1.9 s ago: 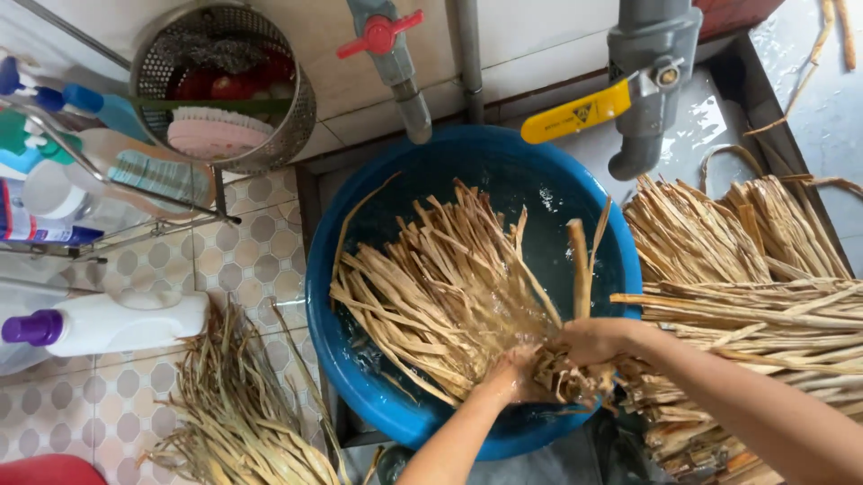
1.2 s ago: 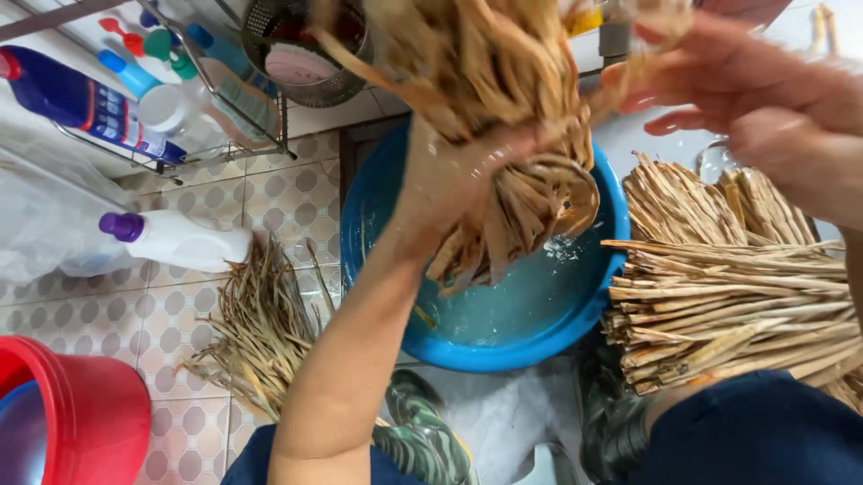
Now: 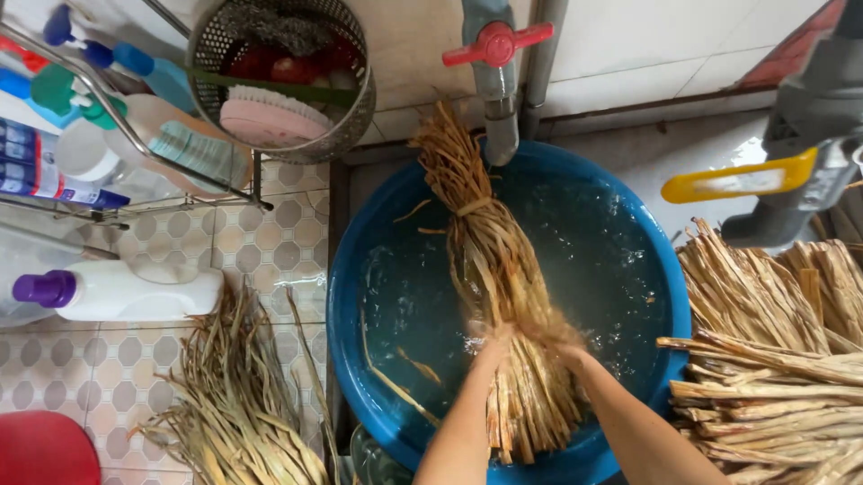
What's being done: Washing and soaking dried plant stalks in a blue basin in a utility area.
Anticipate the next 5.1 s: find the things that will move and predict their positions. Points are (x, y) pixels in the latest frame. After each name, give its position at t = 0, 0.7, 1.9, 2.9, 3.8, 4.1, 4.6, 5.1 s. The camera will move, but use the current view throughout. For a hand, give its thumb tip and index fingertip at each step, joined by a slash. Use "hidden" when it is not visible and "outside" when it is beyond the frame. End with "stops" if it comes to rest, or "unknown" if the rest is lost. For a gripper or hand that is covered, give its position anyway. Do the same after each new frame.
bundle of dried plant stalks: (502, 290) (517, 295) (495, 320) (549, 332) (538, 338) (535, 337) stops
thin dried binding strand: (472, 207) (495, 190) hidden (571, 266) (564, 274) (570, 271) (570, 282) (571, 281)
left hand: (518, 319)/(506, 315) (512, 335)/(509, 312) (493, 283)/(480, 271) (541, 246)/(553, 224) (563, 255)/(547, 239) (545, 249)/(537, 235) (546, 254)/(537, 230) (549, 262)/(543, 234)
right hand: (516, 318)/(539, 297) (528, 344)/(539, 307) (486, 403)/(502, 369) (578, 270)/(603, 231) (590, 279)/(600, 278) (604, 285)/(603, 284) (588, 287)/(592, 270) (607, 294)/(607, 281)

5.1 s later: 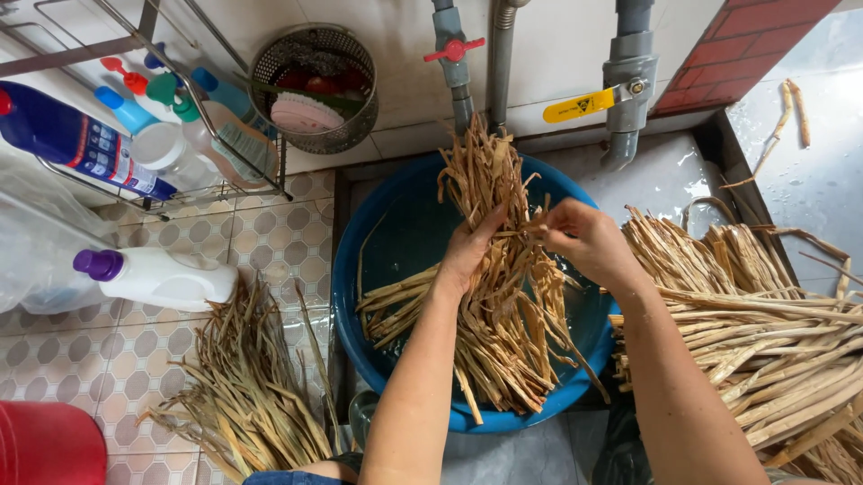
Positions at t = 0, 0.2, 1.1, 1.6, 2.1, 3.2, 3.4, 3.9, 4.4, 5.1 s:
bundle of dried plant stalks: (496, 280) (496, 282) (494, 282) (491, 282) (483, 283) (471, 282) (472, 276) (439, 261) (417, 149) (459, 273)
thin dried binding strand: (519, 232) (523, 227) (542, 215) (547, 202) (543, 217) (518, 234) (526, 215) (593, 226) (600, 252) (600, 252)
left hand: (500, 211)/(501, 206) (498, 210)/(505, 208) (516, 254)/(509, 221) (513, 246)/(506, 227) (506, 242)/(498, 224) (486, 242)/(483, 212) (486, 240)/(480, 215) (446, 227)/(443, 195) (450, 209)/(447, 188) (511, 334)/(521, 330)
right hand: (543, 237)/(544, 231) (545, 218)/(547, 217) (555, 212)/(546, 218) (624, 180)/(564, 186) (538, 235)/(528, 230) (538, 231)/(533, 231) (544, 222)/(531, 224) (747, 222)/(723, 211) (802, 227)/(801, 236) (521, 370)/(525, 345)

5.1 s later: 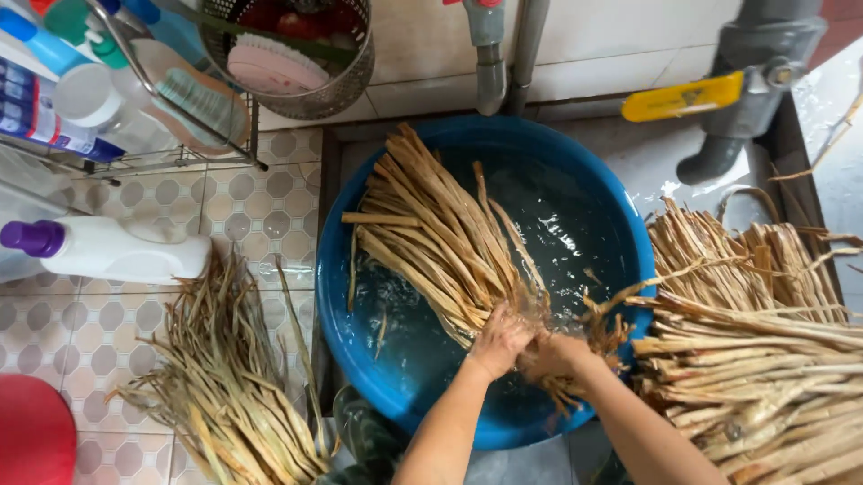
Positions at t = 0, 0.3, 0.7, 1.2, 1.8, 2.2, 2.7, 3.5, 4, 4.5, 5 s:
bundle of dried plant stalks: (465, 263) (463, 275) (487, 284) (613, 237) (594, 316) (519, 325) (508, 315) (509, 332) (534, 330) (468, 313) (456, 326)
bunch of long dried plant stalks: hidden hidden hidden hidden hidden hidden hidden hidden hidden (554, 268) (568, 278)
left hand: (520, 335)/(532, 331) (525, 347)/(528, 331) (599, 348)/(595, 315) (787, 249)/(838, 212) (501, 343)/(495, 374) (461, 299)/(481, 291) (458, 290)/(475, 287) (450, 283)/(462, 275) (486, 328)/(518, 326) (458, 297)/(469, 298) (468, 324)/(467, 320)
right hand: (530, 377)/(535, 347) (526, 374)/(532, 369) (607, 359)/(601, 329) (855, 312)/(829, 195) (651, 275)/(643, 247) (483, 282)/(512, 254) (472, 287)/(488, 261) (488, 280)/(499, 270) (555, 272)/(542, 279) (544, 292)/(542, 288) (561, 296)/(556, 292)

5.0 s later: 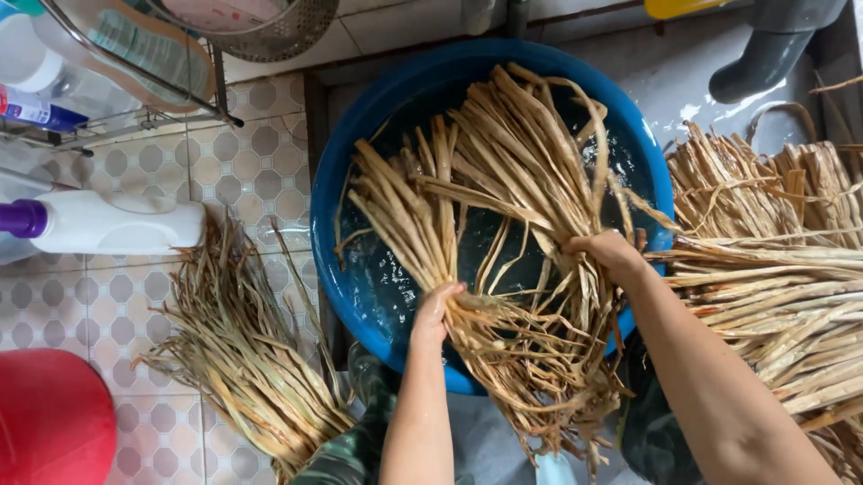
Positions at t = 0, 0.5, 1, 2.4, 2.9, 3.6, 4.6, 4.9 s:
bundle of dried plant stalks: (452, 286) (467, 276) (486, 263) (414, 267) (467, 273) (534, 267) (515, 277) (508, 278)
bunch of long dried plant stalks: (566, 229) (544, 249) (525, 244) hidden (701, 239) stops
left hand: (464, 283)/(463, 279) (490, 289)/(483, 281) (504, 271)/(500, 263) (424, 266)/(431, 265) (474, 263)/(481, 253) (434, 261)/(468, 258) (434, 231)/(451, 224) (415, 217)/(448, 213)
right hand: (560, 248)/(555, 244) (528, 271)/(529, 272) (505, 268)/(512, 256) unknown

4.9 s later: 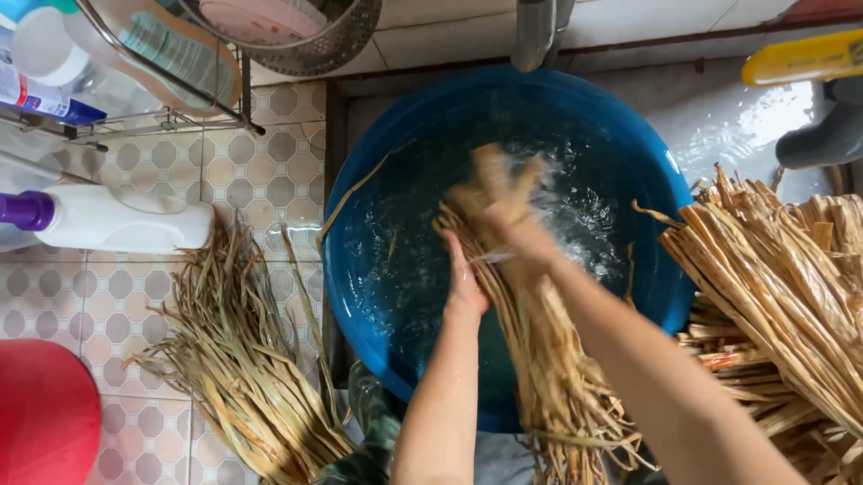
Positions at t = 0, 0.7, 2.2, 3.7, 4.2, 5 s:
bundle of dried plant stalks: (537, 310) (528, 300) (489, 245) (476, 251) (491, 245) (518, 239)
left hand: (445, 238)/(476, 236) (429, 235)/(445, 223) (449, 244)/(473, 231) (488, 312)/(510, 290) (498, 319)/(503, 315) (451, 302)/(467, 298)
right hand: (487, 213)/(500, 203) (517, 208)/(536, 189) (511, 258)/(522, 231) (487, 320)/(511, 296) (558, 280)/(566, 296) (522, 280)/(524, 264)

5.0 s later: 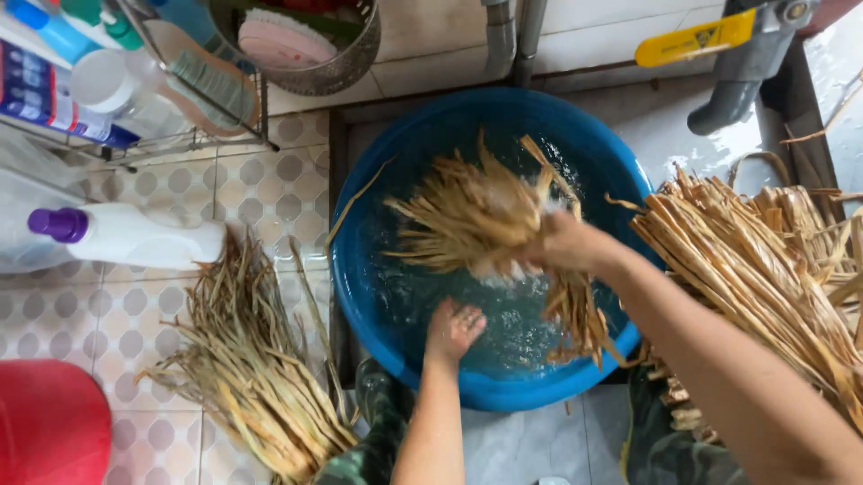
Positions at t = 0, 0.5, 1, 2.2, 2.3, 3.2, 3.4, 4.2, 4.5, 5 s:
bundle of dried plant stalks: (506, 229) (527, 192) (524, 270) (506, 239) (517, 251) (565, 210) (565, 189) (591, 138) (604, 171) (622, 239)
left hand: (451, 303)/(466, 301) (424, 274)/(419, 272) (347, 237)/(330, 222) (501, 287)/(489, 282) (516, 314)/(505, 308) (518, 177)/(545, 155) (534, 154)/(560, 146) (579, 98)/(606, 100) (595, 129)/(607, 130) (676, 281)/(666, 259)
right hand: (511, 263)/(512, 252) (546, 236)/(552, 216) (533, 317)/(525, 300) (536, 286)/(535, 272) (534, 294)/(534, 282) (615, 276)/(619, 207) (662, 75)/(662, 23) (767, 13)/(743, 14) (619, 215)/(625, 180) (608, 168)/(605, 176)

